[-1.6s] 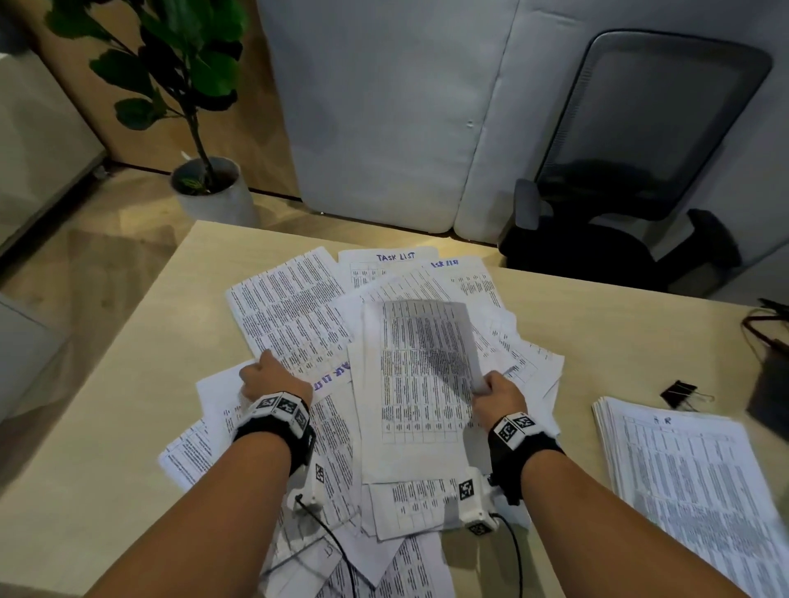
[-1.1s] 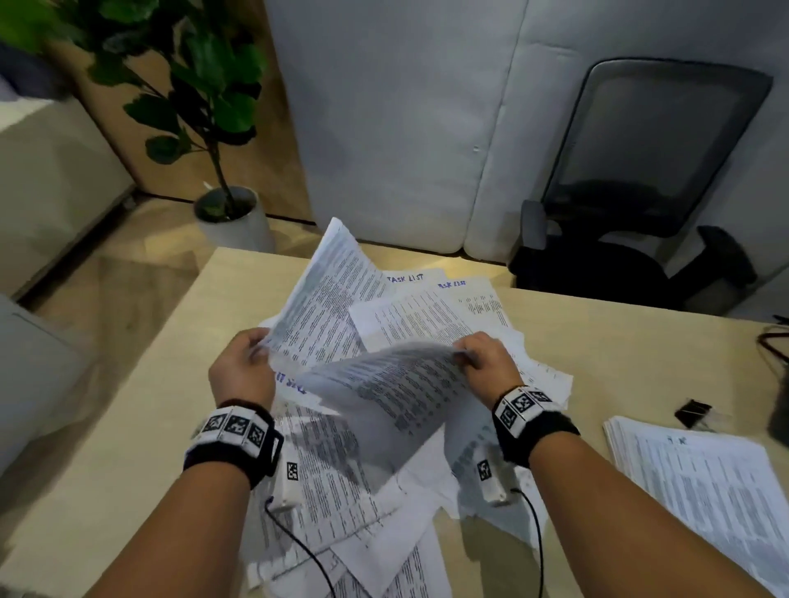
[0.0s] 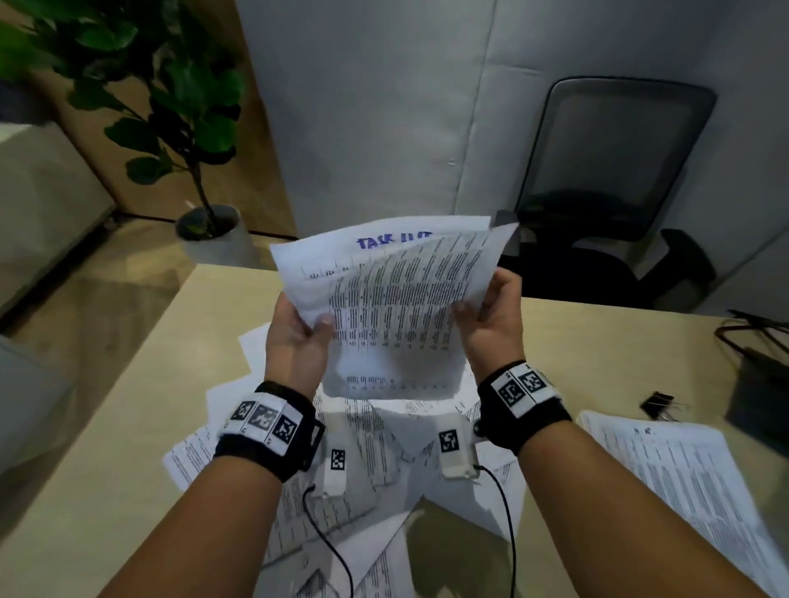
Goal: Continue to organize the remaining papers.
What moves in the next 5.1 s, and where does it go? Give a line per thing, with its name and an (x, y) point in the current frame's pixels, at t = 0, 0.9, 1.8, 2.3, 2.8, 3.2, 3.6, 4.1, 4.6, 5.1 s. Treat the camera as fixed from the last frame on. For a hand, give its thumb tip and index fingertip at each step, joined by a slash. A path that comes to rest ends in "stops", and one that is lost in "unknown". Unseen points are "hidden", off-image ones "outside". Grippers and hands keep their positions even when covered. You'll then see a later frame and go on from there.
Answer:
printed table sheets: (394, 314) (351, 402) (373, 382) (376, 382) (428, 334) (443, 308) (466, 350) (480, 346) (605, 485) (641, 513)
printed sheet headed IT: hidden (422, 353) (462, 381) (468, 369) hidden hidden hidden hidden hidden hidden
left hand: (325, 317)/(315, 287) (305, 417)/(291, 412) (345, 404)/(314, 389) (342, 387)/(332, 378) (388, 334)/(382, 326) (392, 321)/(370, 295) (423, 339)/(413, 316) (432, 361)/(434, 344) (576, 486)/(577, 471) (620, 528)/(613, 511)
right hand: (456, 303)/(479, 276) (470, 368)/(475, 348) (490, 403)/(491, 395) (491, 386)/(486, 384) (515, 364)/(497, 333) (530, 338)/(526, 314) (536, 363)/(550, 326) (569, 370)/(567, 352) (726, 502)/(716, 463) (760, 533)/(751, 492)

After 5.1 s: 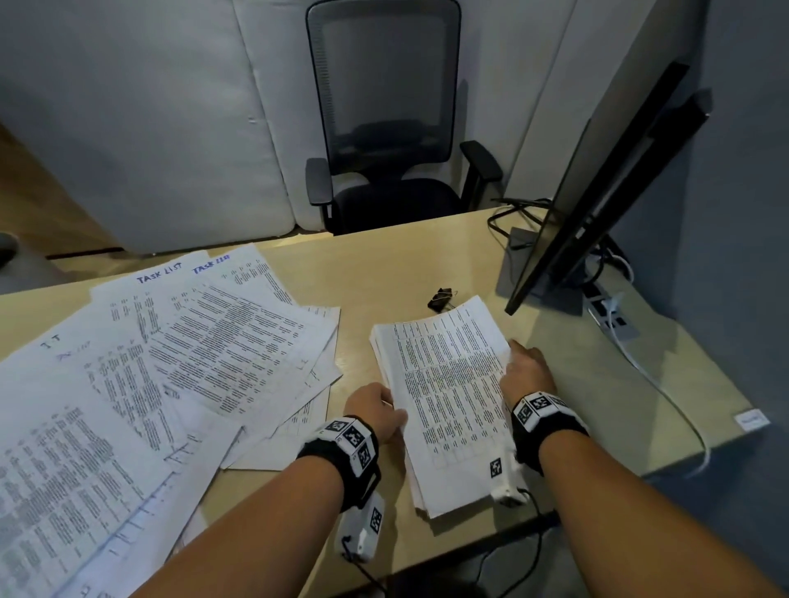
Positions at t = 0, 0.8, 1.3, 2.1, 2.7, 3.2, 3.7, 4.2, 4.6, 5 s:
printed table sheets: (450, 395) (481, 379) stops
printed sheet with wide margin: (62, 487) (62, 487) (62, 487) (203, 436) (208, 415) (233, 417) (225, 405) (229, 409) (222, 411) (186, 406)
sheet with faint Task List heading: (129, 388) (129, 388) (129, 388) (129, 388) (129, 388) (129, 388) (109, 295) (122, 308) (121, 310) (61, 313)
printed sheet marked IT: (228, 348) (228, 348) (228, 348) (228, 348) (228, 348) (228, 348) (243, 319) (242, 326) (241, 317) (144, 255)
left hand: (404, 416)/(396, 405) (317, 394)/(310, 376) (145, 446)/(111, 413) (126, 468)/(61, 425) (64, 417)/(72, 404) (115, 414)/(96, 392) (124, 393)/(113, 384) (125, 403)/(120, 397) (129, 403)/(126, 399) (80, 406)/(63, 372)
right hand: (510, 374)/(506, 345) (400, 365)/(391, 353) (321, 363)/(321, 352) (259, 382)/(263, 383) (195, 389)/(229, 351) (231, 359)/(241, 357) (277, 329)/(280, 305) (294, 348)/(294, 316) (289, 351)/(303, 333) (240, 276)/(238, 272)

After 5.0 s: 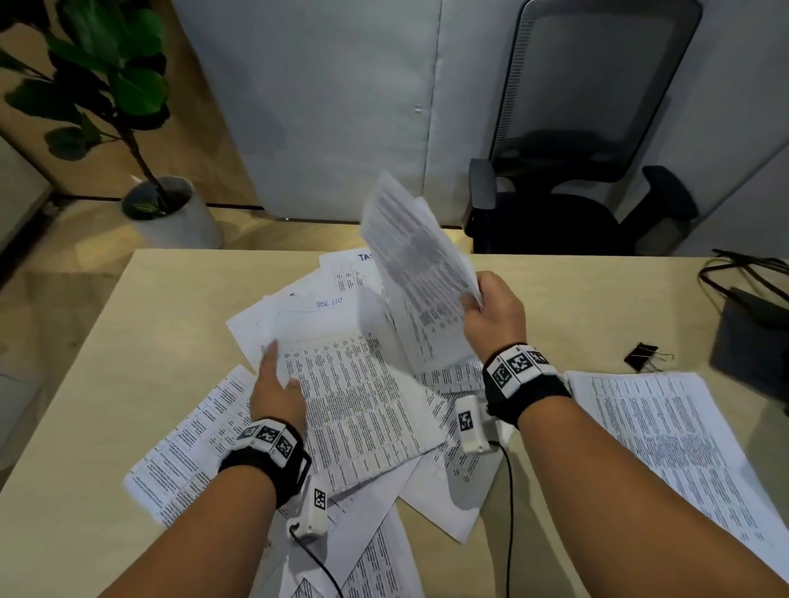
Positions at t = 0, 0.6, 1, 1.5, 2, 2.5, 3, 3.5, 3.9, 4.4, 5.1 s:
printed sheet with wide margin: (355, 395) (346, 424) (373, 477) (364, 486) (378, 482) (382, 488) (382, 488) (382, 488) (382, 488) (385, 483) hidden
printed sheet marked IT: (419, 265) (292, 282) (367, 325) (342, 377) (341, 375) (336, 378) (363, 483) (352, 498) (351, 513) hidden hidden
sheet with bold Task List heading: (440, 288) (440, 288) (440, 288) (440, 288) (429, 312) (421, 280) (357, 379) (355, 396) (351, 409) (345, 422) hidden
printed table pages: (456, 475) (456, 475) (456, 475) (456, 475) (456, 475) (456, 475) (456, 475) (443, 389) (446, 381) (373, 305) (434, 300)
left hand: (291, 380)/(281, 343) (337, 353)/(302, 366) (314, 373)/(308, 388) (305, 361)/(307, 383) (316, 392)/(303, 381) (310, 397)/(279, 346) (320, 403)/(294, 373) (307, 420)/(298, 389) (299, 438)/(302, 389) (318, 373)/(317, 364) (347, 329)/(280, 251)
right hand: (468, 294)/(466, 289) (416, 263)/(407, 250) (443, 323)/(454, 312) (393, 370)/(414, 358) (459, 361)/(490, 325) (495, 283)/(489, 282) (440, 385)/(439, 382) (475, 405)/(480, 389) (472, 375)/(487, 358) (449, 288)/(442, 296) (478, 302)/(491, 265)

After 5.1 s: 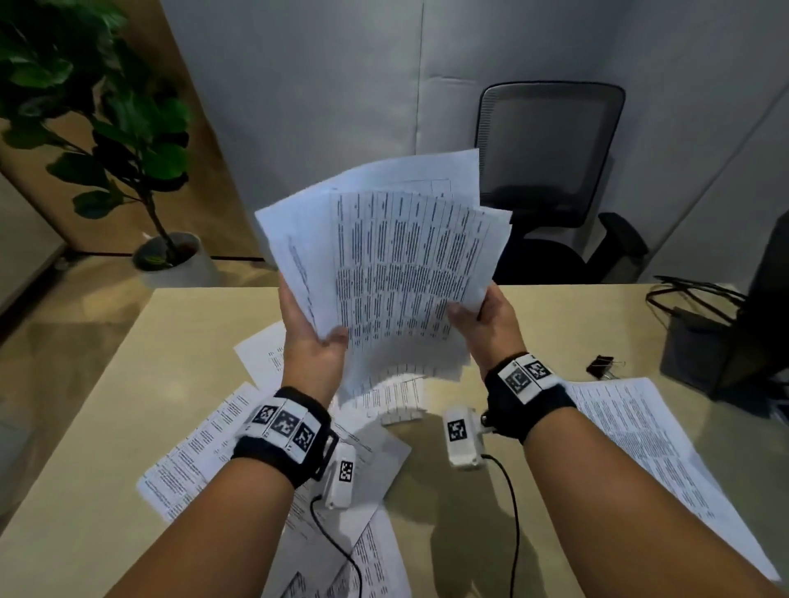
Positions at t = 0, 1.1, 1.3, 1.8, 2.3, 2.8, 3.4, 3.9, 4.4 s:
printed table pages: (401, 277) (443, 342) (467, 333) (590, 450) (616, 466) (596, 468) (622, 456) stops
densely printed sheet: (242, 452) (242, 452) (242, 452) (242, 452) (242, 452) (242, 452) (242, 452) (281, 443) (316, 477)
printed text sheet: (197, 459) (197, 459) (197, 459) (197, 459) (197, 459) (197, 459) (197, 459) (197, 459) (195, 440)
left hand: (343, 330)/(294, 266) (380, 351)/(379, 340) (407, 332)/(403, 318) (532, 426)/(526, 412) (563, 447)/(549, 425) (576, 449)/(557, 428) (483, 425)/(462, 399) (343, 448)/(315, 413) (289, 478)/(268, 415)
right hand: (447, 307)/(454, 277) (496, 371)/(495, 340) (531, 342)/(528, 314) (668, 440)/(651, 408) (693, 460)/(697, 433) (675, 464)/(665, 436) (572, 415)/(562, 389) (465, 406)/(457, 396) (402, 428)/(377, 382)

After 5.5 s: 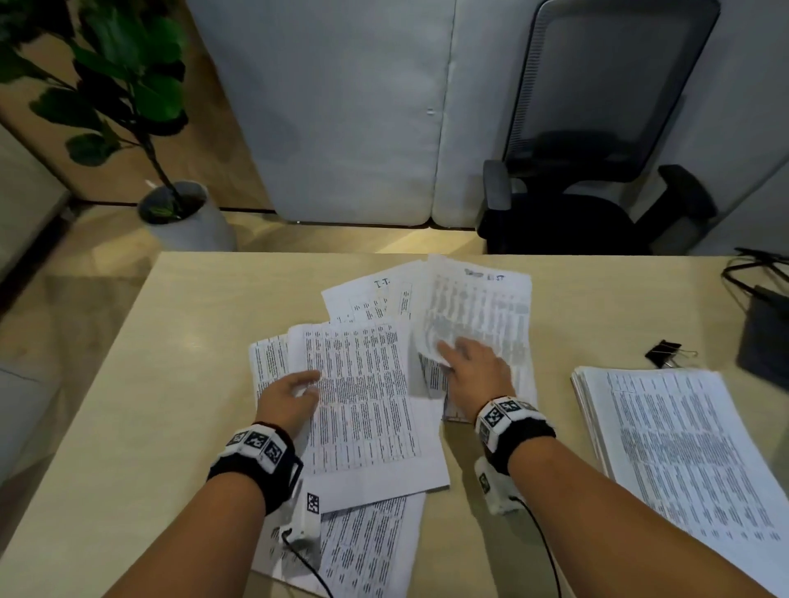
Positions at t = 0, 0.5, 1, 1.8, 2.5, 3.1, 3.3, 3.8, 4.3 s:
sheet with large Task List heading: (478, 314) (385, 399) (386, 406) (389, 407) (377, 401) hidden hidden hidden hidden
table sheet headed I.T.: (512, 382) (476, 340) (459, 339) (465, 333) (431, 315) (428, 369) (421, 356) (361, 383) (364, 398)
printed sheet headed I.T.: (376, 302) (376, 302) (376, 302) (378, 302) (378, 302) (344, 377) (334, 371) hidden hidden
densely printed sheet: (364, 407) (441, 474) hidden hidden hidden hidden hidden hidden hidden
sheets with scribbled blue List heading: hidden hidden hidden (359, 289) (368, 288) (375, 287) (369, 290) (405, 306) (404, 303)
left hand: (317, 386)/(319, 374) (342, 407)/(314, 350) (336, 420)/(312, 359) (335, 416)/(298, 350) (340, 373)/(331, 370) (322, 418)/(320, 376) (322, 400)/(320, 378) (312, 394)/(258, 367) (308, 409)/(284, 392)
right hand: (444, 368)/(439, 343) (485, 372)/(491, 349) (487, 391)/(503, 366) (517, 363)/(514, 356) (519, 299)/(509, 292) (496, 372)/(493, 370) (482, 361)/(478, 359) (426, 363)/(426, 348) (460, 349)/(458, 336)

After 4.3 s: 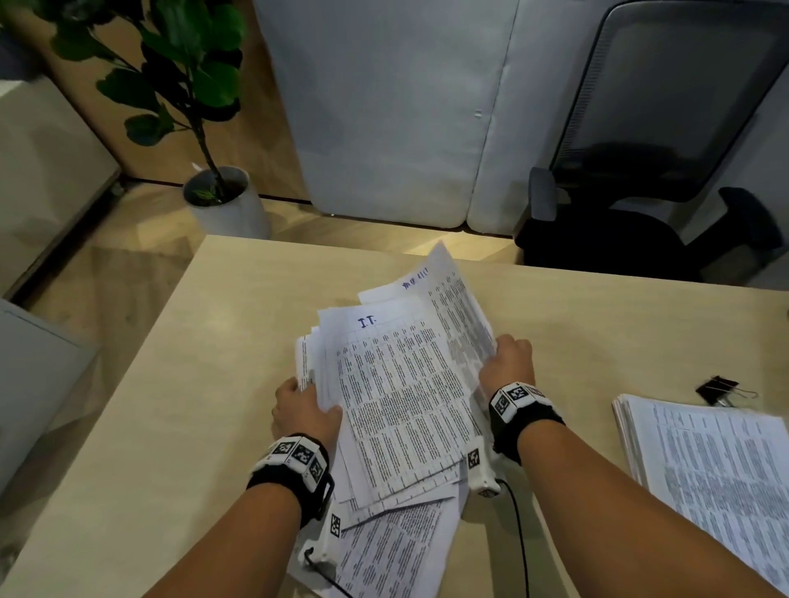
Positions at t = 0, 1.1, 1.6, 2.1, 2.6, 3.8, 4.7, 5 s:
printed text sheet: (312, 384) (312, 384) (312, 384) (312, 384) (312, 384) (312, 384) (312, 384) (412, 389)
sheet with thin Task List heading: (394, 549) (412, 546) (495, 348) (517, 381) (495, 414) (516, 380) (606, 337) (573, 373)
sheets with scribbled blue List heading: (444, 308) (360, 362) (337, 359) (367, 378) (371, 408) (355, 398) (356, 405) (410, 414)
left hand: (338, 405)/(315, 385) (316, 386)/(299, 379) (295, 388)/(276, 377) (314, 404)/(305, 378) (308, 419)/(309, 386) (295, 402)/(286, 387) (457, 476)/(459, 432) (488, 422)/(476, 403)
right hand: (497, 362)/(496, 348) (460, 399)/(446, 388) (492, 412)/(488, 377) (483, 403)/(474, 379) (509, 405)/(531, 359) (579, 366)/(574, 364) (665, 333)/(663, 328) (619, 354)/(612, 346)

